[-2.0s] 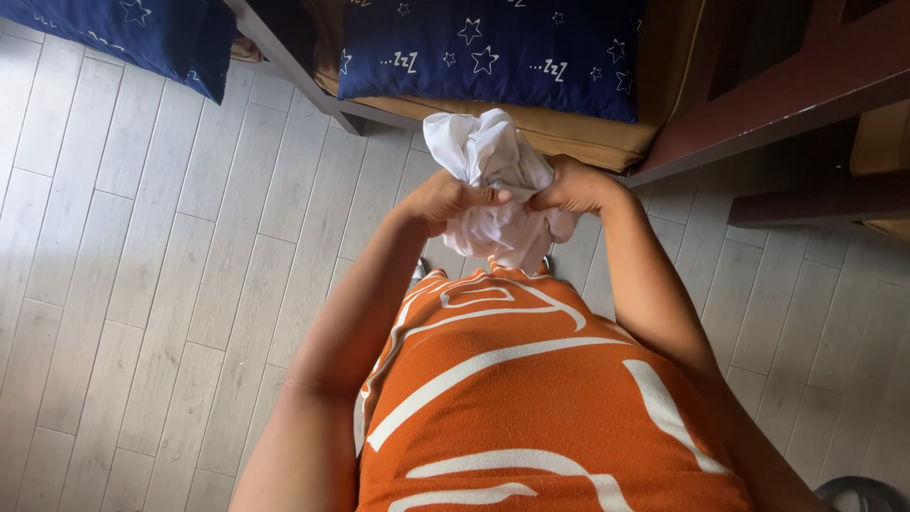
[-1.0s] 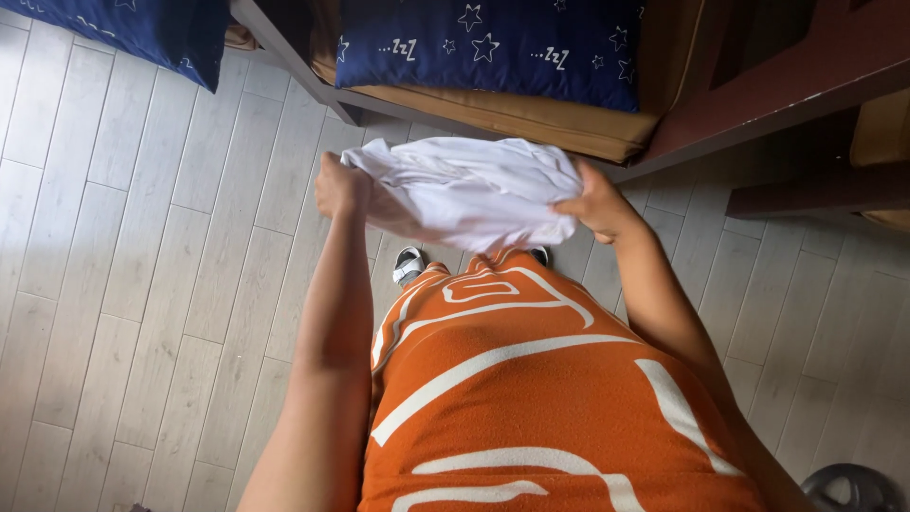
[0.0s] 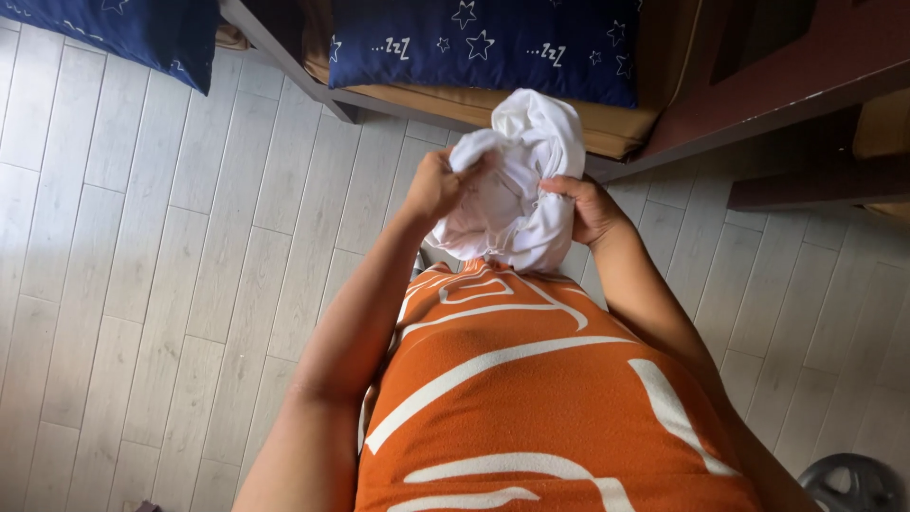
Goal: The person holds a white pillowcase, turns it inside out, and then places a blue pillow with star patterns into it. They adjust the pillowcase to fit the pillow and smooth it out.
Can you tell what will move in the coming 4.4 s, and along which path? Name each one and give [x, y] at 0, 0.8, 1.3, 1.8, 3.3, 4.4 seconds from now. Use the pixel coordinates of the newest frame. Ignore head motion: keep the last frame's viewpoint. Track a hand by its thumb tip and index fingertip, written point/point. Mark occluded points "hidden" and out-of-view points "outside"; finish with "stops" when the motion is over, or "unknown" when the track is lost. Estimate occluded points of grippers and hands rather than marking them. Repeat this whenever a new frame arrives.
white pillowcase: [512, 185] [505, 190] [490, 168] [472, 191] outside outside
blue star-patterned pillow: [483, 46] [483, 46] [483, 46] [483, 46] outside outside
left hand: [491, 167]/[492, 165] [496, 173]/[491, 168] [389, 160]/[393, 133] [361, 192]/[350, 173] outside outside
right hand: [549, 184]/[532, 169] [523, 197]/[505, 176] [582, 182]/[587, 160] [579, 186]/[591, 172] outside outside

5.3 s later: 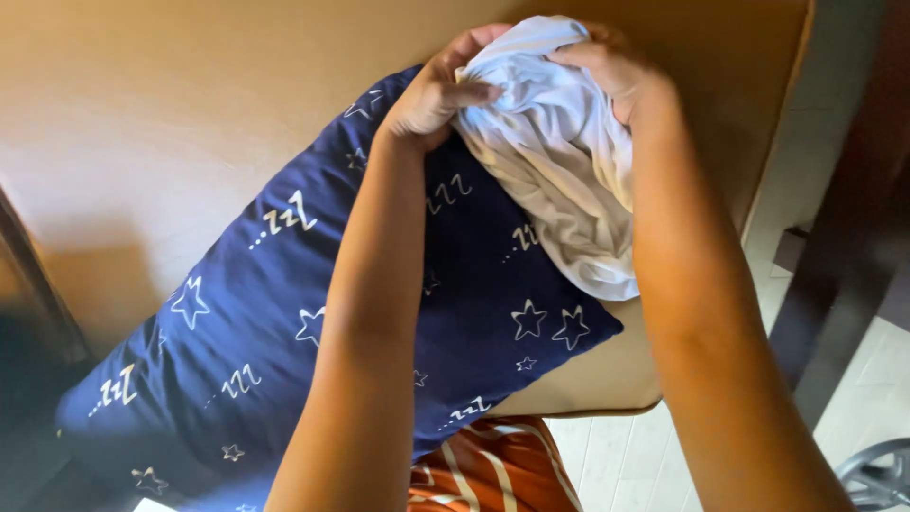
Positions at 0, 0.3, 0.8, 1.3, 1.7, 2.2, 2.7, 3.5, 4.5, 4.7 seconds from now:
white pillowcase: [555, 149] [550, 151] [544, 146] [549, 145] [554, 154] [554, 139] [560, 135] [507, 144] [452, 55] [448, 60]
blue star-patterned pillow: [341, 306] [340, 306] [342, 306] [339, 305] [338, 309] [338, 303] [346, 302] [378, 326] [348, 325] [362, 322]
left hand: [499, 98]/[511, 32] [503, 90]/[520, 39] [502, 76]/[520, 27] [513, 84]/[524, 25] [507, 85]/[517, 47] [516, 77]/[521, 34] [521, 60]/[514, 37] [405, 186]/[361, 138] [446, 110]/[347, 22] [416, 127]/[360, 40]
right hand: [553, 61]/[540, 41] [550, 74]/[527, 53] [536, 84]/[515, 65] [537, 83]/[526, 76] [524, 105]/[529, 95] [540, 78]/[532, 54] [541, 71]/[541, 66] [486, 97]/[503, 87] [469, 76]/[457, 56] [467, 76]/[462, 62]

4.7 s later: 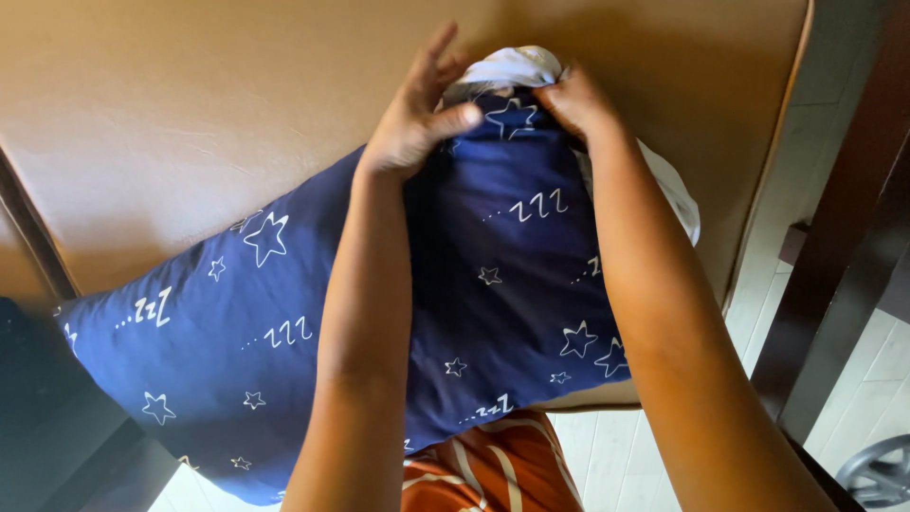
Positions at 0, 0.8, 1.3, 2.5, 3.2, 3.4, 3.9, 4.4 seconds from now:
white pillowcase: [518, 68] [523, 64] [644, 173] [590, 144] [586, 116] [562, 113] [627, 141] [672, 99]
blue star-patterned pillow: [363, 299] [347, 296] [345, 318] [379, 318] [422, 331] [404, 318] [425, 304] [435, 293]
left hand: [493, 128]/[459, 28] [513, 107]/[490, 53] [486, 79]/[467, 71] [423, 185]/[431, 155] [478, 206]/[480, 155] [640, 381]/[666, 348] [581, 170]/[562, 151] [645, 164]/[662, 116]
right hand: [531, 89]/[529, 74] [536, 84]/[530, 71] [517, 119]/[523, 91] [475, 75]/[483, 70] [624, 201]/[724, 158] [643, 183]/[710, 146] [633, 184]/[693, 132] [708, 156]/[739, 138]

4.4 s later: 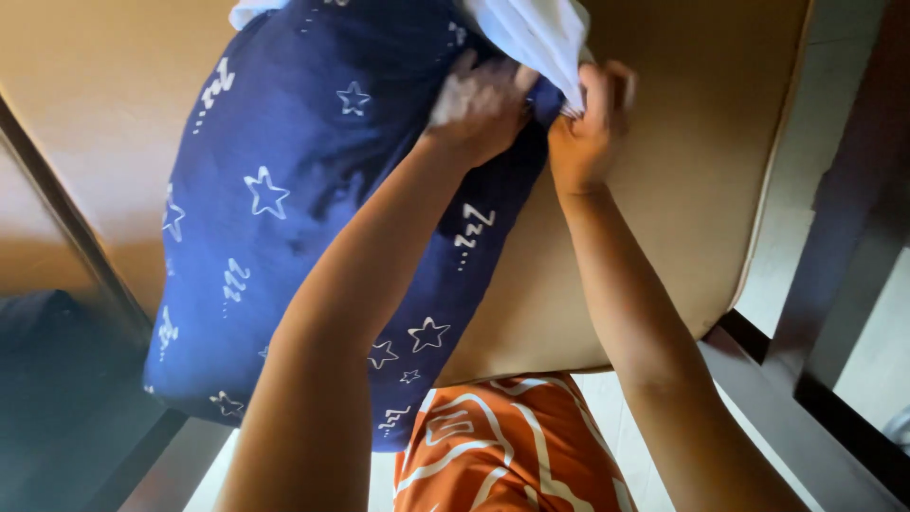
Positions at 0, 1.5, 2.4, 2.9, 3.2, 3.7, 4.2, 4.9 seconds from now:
white pillowcase: [529, 36] [420, 69] [435, 59] stops
blue star-patterned pillow: [334, 220] hidden [345, 200] [347, 194] [346, 202] [344, 202] [345, 203] [350, 195]
right hand: [573, 92]/[586, 69] [303, 141]/[327, 129] [572, 40]/[580, 45] [606, 31]/[640, 12] [528, 126]/[516, 136] [520, 168]/[523, 159] [562, 49]/[580, 39] [556, 82]/[558, 88]

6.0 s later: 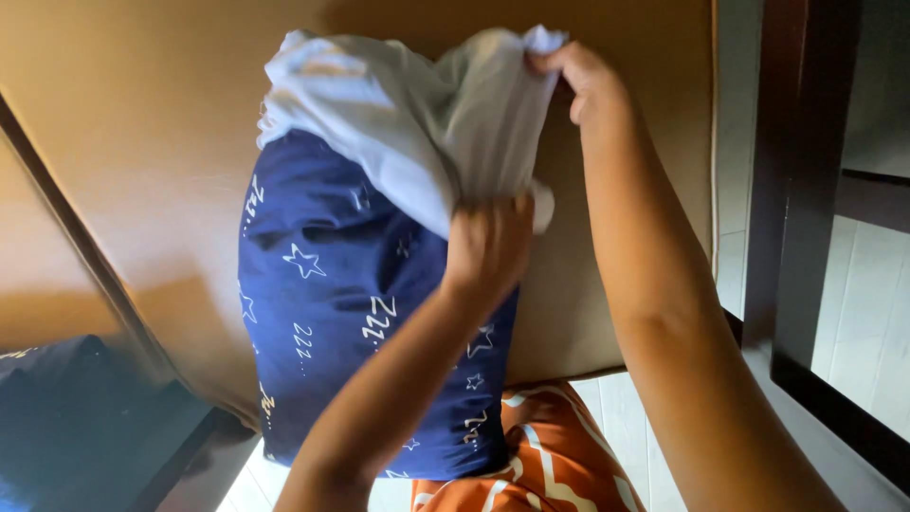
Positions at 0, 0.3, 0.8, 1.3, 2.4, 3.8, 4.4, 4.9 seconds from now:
white pillowcase: [419, 121] [427, 154] [387, 181] [224, 272] [302, 249] [255, 271] [197, 326] [243, 254]
blue star-patterned pillow: [377, 292] [377, 292] [337, 406] [354, 438] [443, 370] [380, 420] [347, 448] [348, 411]
left hand: [518, 218]/[517, 197] [499, 289]/[510, 254] [284, 238]/[172, 180] [253, 354]/[177, 355] [249, 378]/[237, 371] [301, 336]/[305, 329] [213, 419]/[148, 403] [217, 356]/[206, 330]
right hand: [525, 69]/[525, 59] [530, 108]/[540, 92] [444, 346]/[506, 272] [373, 338]/[374, 278] [352, 265]/[341, 245] [287, 291]/[312, 291] [207, 333]/[211, 309] [225, 299]/[218, 272]

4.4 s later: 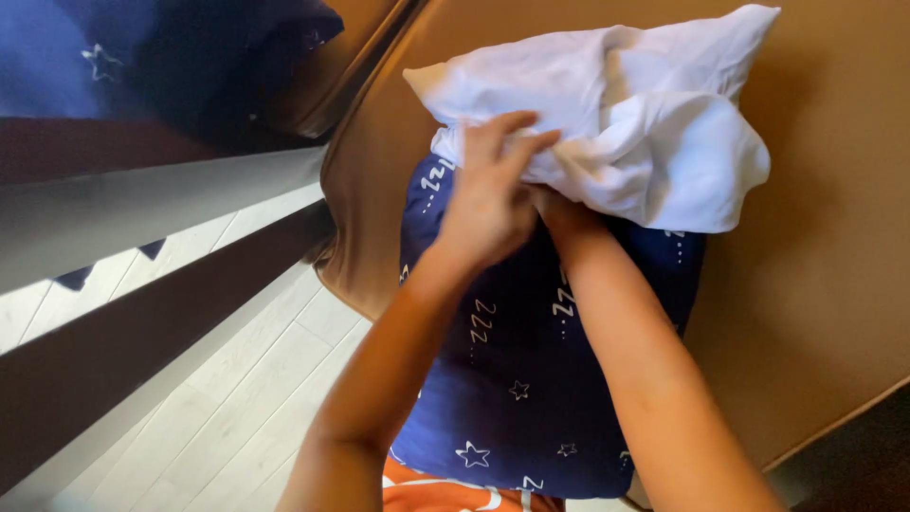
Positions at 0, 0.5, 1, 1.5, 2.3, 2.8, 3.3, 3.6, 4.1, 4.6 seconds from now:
white pillowcase: [604, 121] [612, 106] [564, 118] [591, 119] [584, 128] [603, 132] [666, 142] [683, 154] outside [627, 55]
blue star-patterned pillow: [540, 320] [523, 291] [529, 301] [543, 306] [542, 308] [554, 311] [584, 330] [586, 327] [661, 272] [616, 276]
left hand: [524, 196]/[551, 132] [468, 143]/[472, 114] [422, 199]/[422, 183] [533, 203]/[546, 181] [413, 103]/[405, 110] [453, 96]/[434, 89] [627, 259]/[652, 202] [637, 288]/[619, 218] [590, 135]/[575, 116] [399, 222]/[400, 216]
right hand: [517, 123]/[531, 110] [493, 108]/[503, 84] [491, 108]/[501, 86] [534, 168]/[540, 149] [480, 145]/[486, 130] [500, 184]/[507, 167] [671, 285]/[709, 264] [717, 310]/[752, 291] [644, 253]/[794, 129] [537, 202]/[597, 138]

